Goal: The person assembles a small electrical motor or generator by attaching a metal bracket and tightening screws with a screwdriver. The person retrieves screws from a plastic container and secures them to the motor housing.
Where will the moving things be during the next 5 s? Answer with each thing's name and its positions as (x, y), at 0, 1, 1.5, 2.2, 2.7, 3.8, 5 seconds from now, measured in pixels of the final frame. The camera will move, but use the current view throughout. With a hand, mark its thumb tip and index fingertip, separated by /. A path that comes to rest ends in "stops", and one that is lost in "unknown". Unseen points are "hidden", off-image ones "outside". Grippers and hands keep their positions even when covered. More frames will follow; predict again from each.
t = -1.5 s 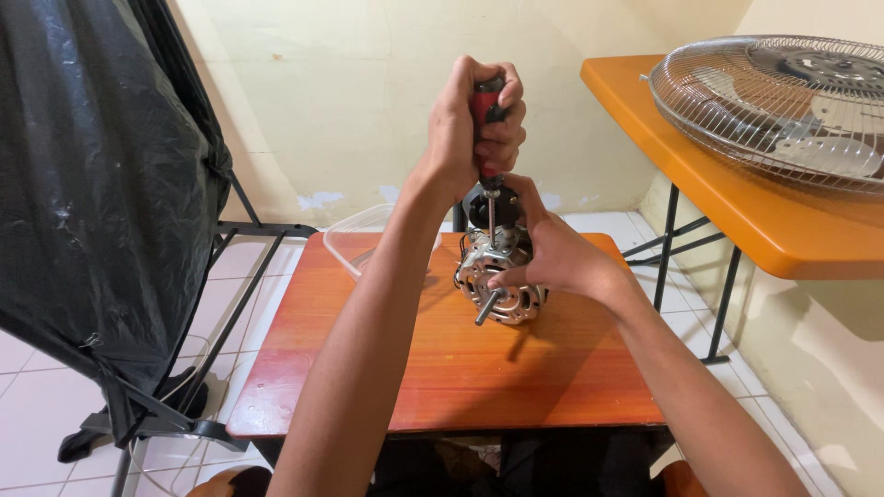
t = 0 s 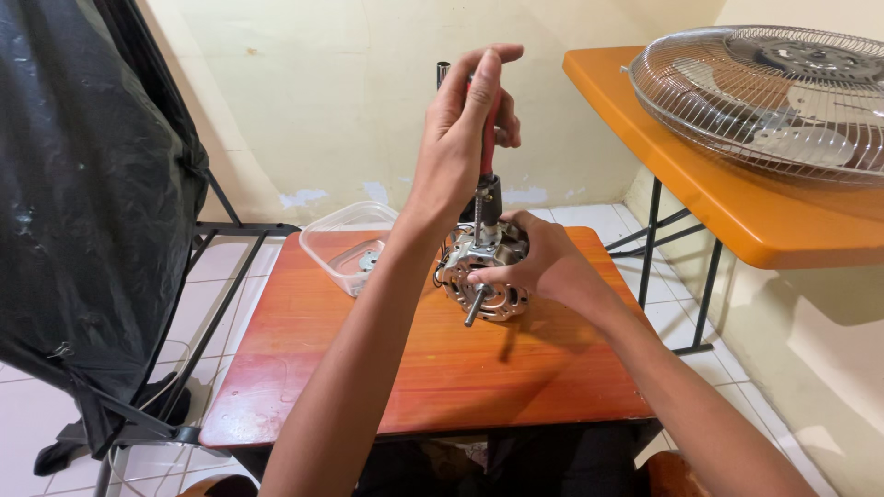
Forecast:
red and black screwdriver: (486, 149) (468, 137) (455, 148) (405, 150) (433, 193) (438, 194) (298, 196)
metal fan motor with black swivel joint: (485, 269) (486, 269) (487, 272) (490, 271) (489, 269) (487, 268) (456, 272)
left hand: (490, 58)/(515, 65) (464, 60)/(470, 109) (455, 76)/(463, 113) (446, 134)/(439, 141) (469, 197)/(459, 191) (462, 192)/(454, 202) (330, 217)/(305, 212)
right hand: (474, 283)/(498, 233) (481, 284)/(497, 237) (485, 240)/(501, 191) (487, 212)/(493, 179) (487, 214)/(495, 164) (485, 215)/(496, 165) (439, 242)/(434, 214)

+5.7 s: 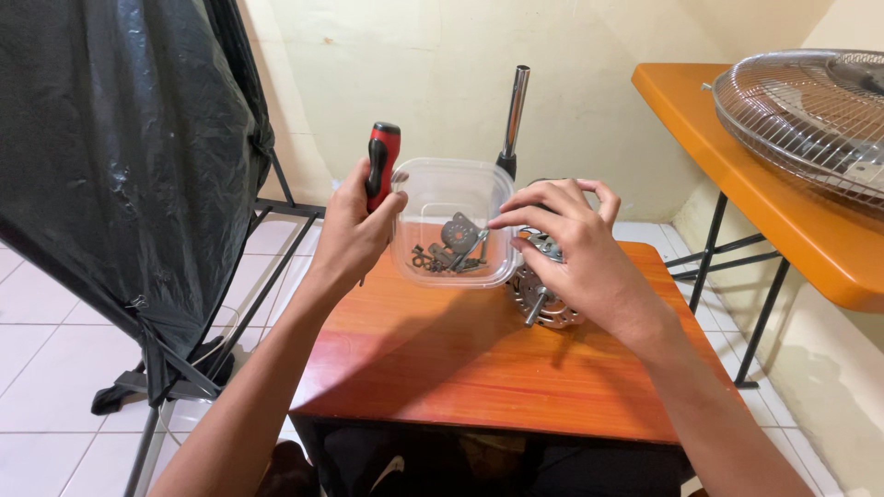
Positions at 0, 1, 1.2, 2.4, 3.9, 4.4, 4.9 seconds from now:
red and black screwdriver: (378, 177) (454, 205) (456, 203) (439, 188) (433, 186) (421, 177) (407, 167)
clear plastic container of hardware: (453, 224) (508, 261) (511, 258) (503, 249) (491, 248) (487, 242) (474, 242)
left hand: (401, 194)/(401, 178) (479, 226)/(454, 209) (479, 225)/(457, 210) (466, 216)/(449, 193) (454, 206)/(429, 192) (449, 202)/(429, 180) (441, 194)/(432, 164)
right hand: (512, 250)/(496, 232) (510, 253)/(530, 237) (510, 257)/(527, 244) (497, 284)/(511, 257) (501, 289)/(502, 277) (510, 287)/(516, 264) (512, 276)/(513, 253)

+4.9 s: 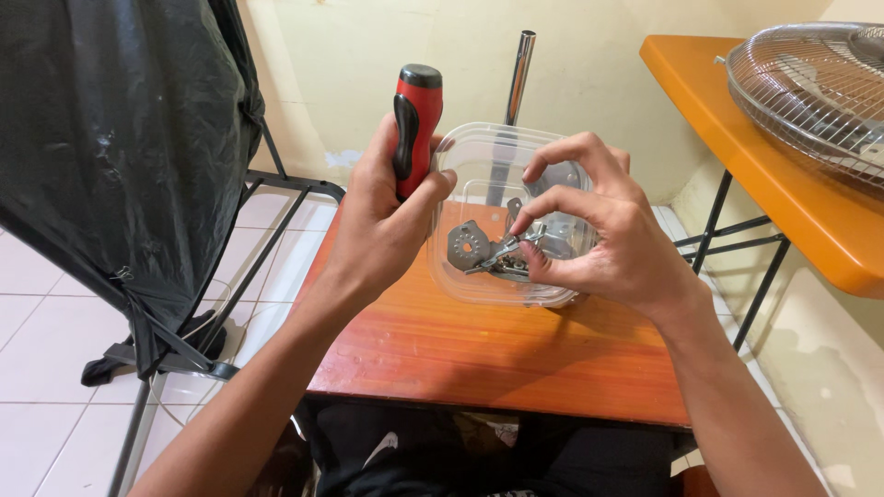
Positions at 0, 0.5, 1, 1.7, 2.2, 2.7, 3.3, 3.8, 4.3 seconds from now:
red and black screwdriver: (413, 141) (398, 150) (343, 169) (348, 191) (363, 131) (453, 148) (450, 158) (453, 162) (461, 171)
clear plastic container of hardware: (507, 217) (475, 217) (420, 219) (435, 241) stops
left hand: (449, 171)/(440, 139) (423, 171)/(416, 149) (366, 179)/(360, 185) (362, 191)/(354, 208) (365, 109)/(381, 109) (467, 149)/(452, 137) (464, 153)/(433, 149) (467, 158)/(449, 163) (433, 149)/(445, 169)
right hand: (520, 261)/(523, 237) (549, 207)/(538, 190) (571, 201)/(559, 151) (561, 196)/(565, 156) (560, 203)/(563, 145) (559, 205)/(586, 164) (569, 208)/(594, 167) (570, 207)/(595, 165) (578, 208)/(599, 169)

